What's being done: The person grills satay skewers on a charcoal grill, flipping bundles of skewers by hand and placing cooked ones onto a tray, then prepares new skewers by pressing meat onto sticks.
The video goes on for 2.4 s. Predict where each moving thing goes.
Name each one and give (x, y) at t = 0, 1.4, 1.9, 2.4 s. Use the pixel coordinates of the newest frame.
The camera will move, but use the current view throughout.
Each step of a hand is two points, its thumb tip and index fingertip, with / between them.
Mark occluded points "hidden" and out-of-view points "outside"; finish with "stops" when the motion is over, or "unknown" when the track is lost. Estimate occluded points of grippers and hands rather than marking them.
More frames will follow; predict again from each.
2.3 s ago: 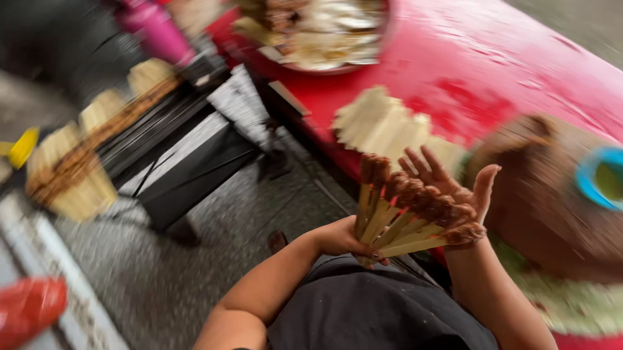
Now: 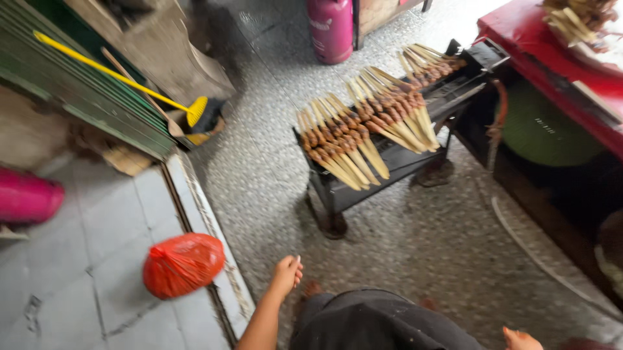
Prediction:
bunch of grilled satay skewers: (326, 120) (326, 120) (338, 117) (334, 90)
left hand: (301, 259)/(304, 269) (316, 121)/(349, 98) (323, 112)/(347, 105) (307, 113)/(318, 111)
right hand: (457, 318)/(460, 321) (294, 299)/(294, 309) (273, 291)/(278, 297) (313, 308)/(315, 315)

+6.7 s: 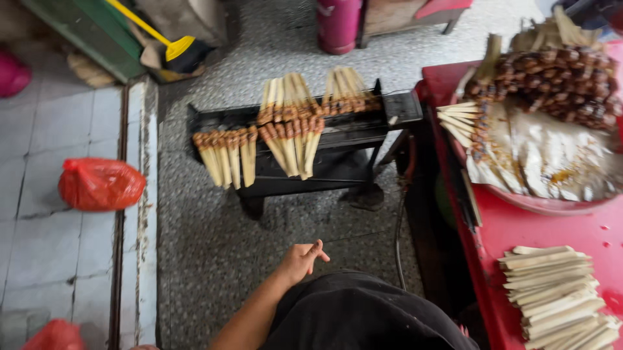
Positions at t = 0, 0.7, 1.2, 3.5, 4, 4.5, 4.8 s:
bunch of grilled satay skewers: (287, 99) (287, 99) (287, 99) (297, 97) (312, 110) (302, 87) (326, 83)
left hand: (323, 248)/(326, 263) (156, 271)/(158, 253) (92, 192)/(94, 192) (302, 81)/(311, 80) (292, 94)/(303, 100) (288, 56)/(286, 62) (310, 54)/(306, 63)
right hand: (436, 333)/(434, 329) (299, 267)/(305, 270) (259, 217)/(262, 222) unknown

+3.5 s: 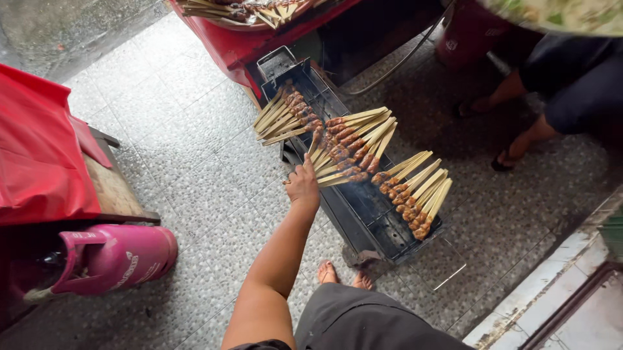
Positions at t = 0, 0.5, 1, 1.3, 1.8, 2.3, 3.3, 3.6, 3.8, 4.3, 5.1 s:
bunch of grilled satay skewers: (333, 162) (327, 158) (316, 167) (302, 144) (308, 147) (318, 151) (374, 215) (375, 223) (367, 222) (372, 221) (370, 215)
left hand: (306, 176)/(307, 157) (316, 193)/(317, 177) (287, 200)/(295, 200) (273, 178)/(286, 177) (278, 178)/(288, 179) (287, 182)/(297, 183) (345, 243)/(355, 247) (358, 248)/(366, 256) (355, 246)/(357, 238) stops

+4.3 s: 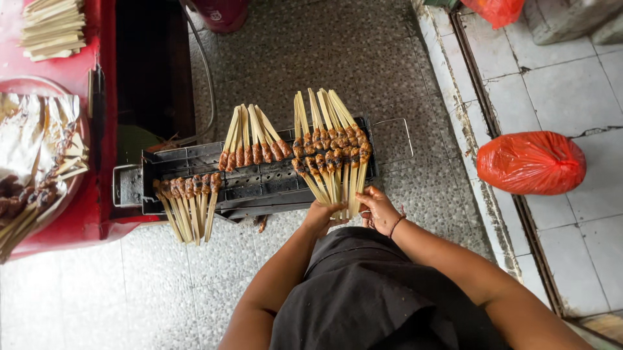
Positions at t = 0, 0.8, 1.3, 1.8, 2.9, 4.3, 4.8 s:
left hand: (351, 207)/(343, 198) (348, 207)/(342, 198) (343, 210)/(335, 202) (339, 208)/(331, 202) (328, 206)/(323, 204) (297, 221)/(292, 217) (205, 238)/(162, 217)
right hand: (352, 197)/(356, 197) (346, 194)/(347, 193) (331, 199)/(339, 199) (329, 202)/(335, 199) (328, 195)/(333, 195) (359, 192)/(364, 192) (425, 210)/(425, 202)

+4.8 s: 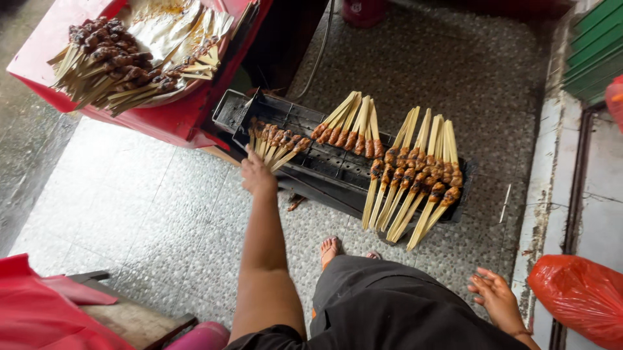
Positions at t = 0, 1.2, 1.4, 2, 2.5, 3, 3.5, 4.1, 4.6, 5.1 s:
bunch of grilled satay skewers: (274, 147) (330, 166) (332, 167) (331, 174) (329, 166) (329, 166) (331, 164) (327, 165) stops
left hand: (266, 188)/(245, 151) (325, 208)/(299, 180) (338, 207)/(299, 179) (304, 188)/(302, 188) (310, 188)/(308, 191) (328, 200)/(328, 196) (324, 201)/(323, 198) (314, 196)/(316, 192) (308, 196)/(311, 191) (311, 199)/(311, 191)
right hand: (475, 279)/(478, 272) (473, 290)/(470, 285) (472, 294)/(469, 288) (345, 231)/(348, 217) (328, 186)/(333, 192) (333, 185)/(335, 192) (322, 185)/(327, 191) (315, 183)/(316, 188) (307, 181)/(309, 189) (308, 178)/(312, 188)

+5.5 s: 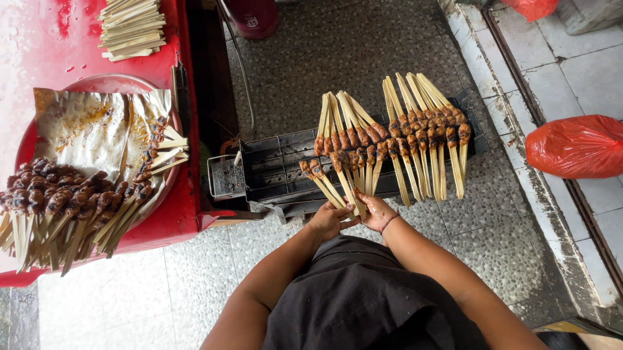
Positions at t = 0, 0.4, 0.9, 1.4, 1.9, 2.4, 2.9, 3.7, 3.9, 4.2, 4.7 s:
bunch of grilled satay skewers: (421, 104) (421, 104) (421, 104) (421, 104) (421, 104) (422, 112) (423, 112) (292, 170) (290, 178) (293, 178) (297, 184)
left hand: (359, 210)/(355, 203) (354, 211)/(345, 201) (362, 231)/(360, 219) (367, 129)/(373, 117) (397, 76)/(435, 79) (401, 86)/(445, 85) (411, 84)/(445, 78) (312, 219)/(318, 204) (305, 225)/(315, 205) (301, 215)/(310, 207) (292, 207)/(289, 201)
right hand: (348, 189)/(347, 195) (356, 193)/(364, 196) (381, 208)/(387, 202) (450, 255)/(445, 250) (454, 279)/(452, 282) (437, 287)/(436, 286) (429, 287)/(433, 282) (455, 256)/(449, 248) (430, 252)/(426, 245) (360, 234)/(360, 223) (302, 201)/(312, 204)

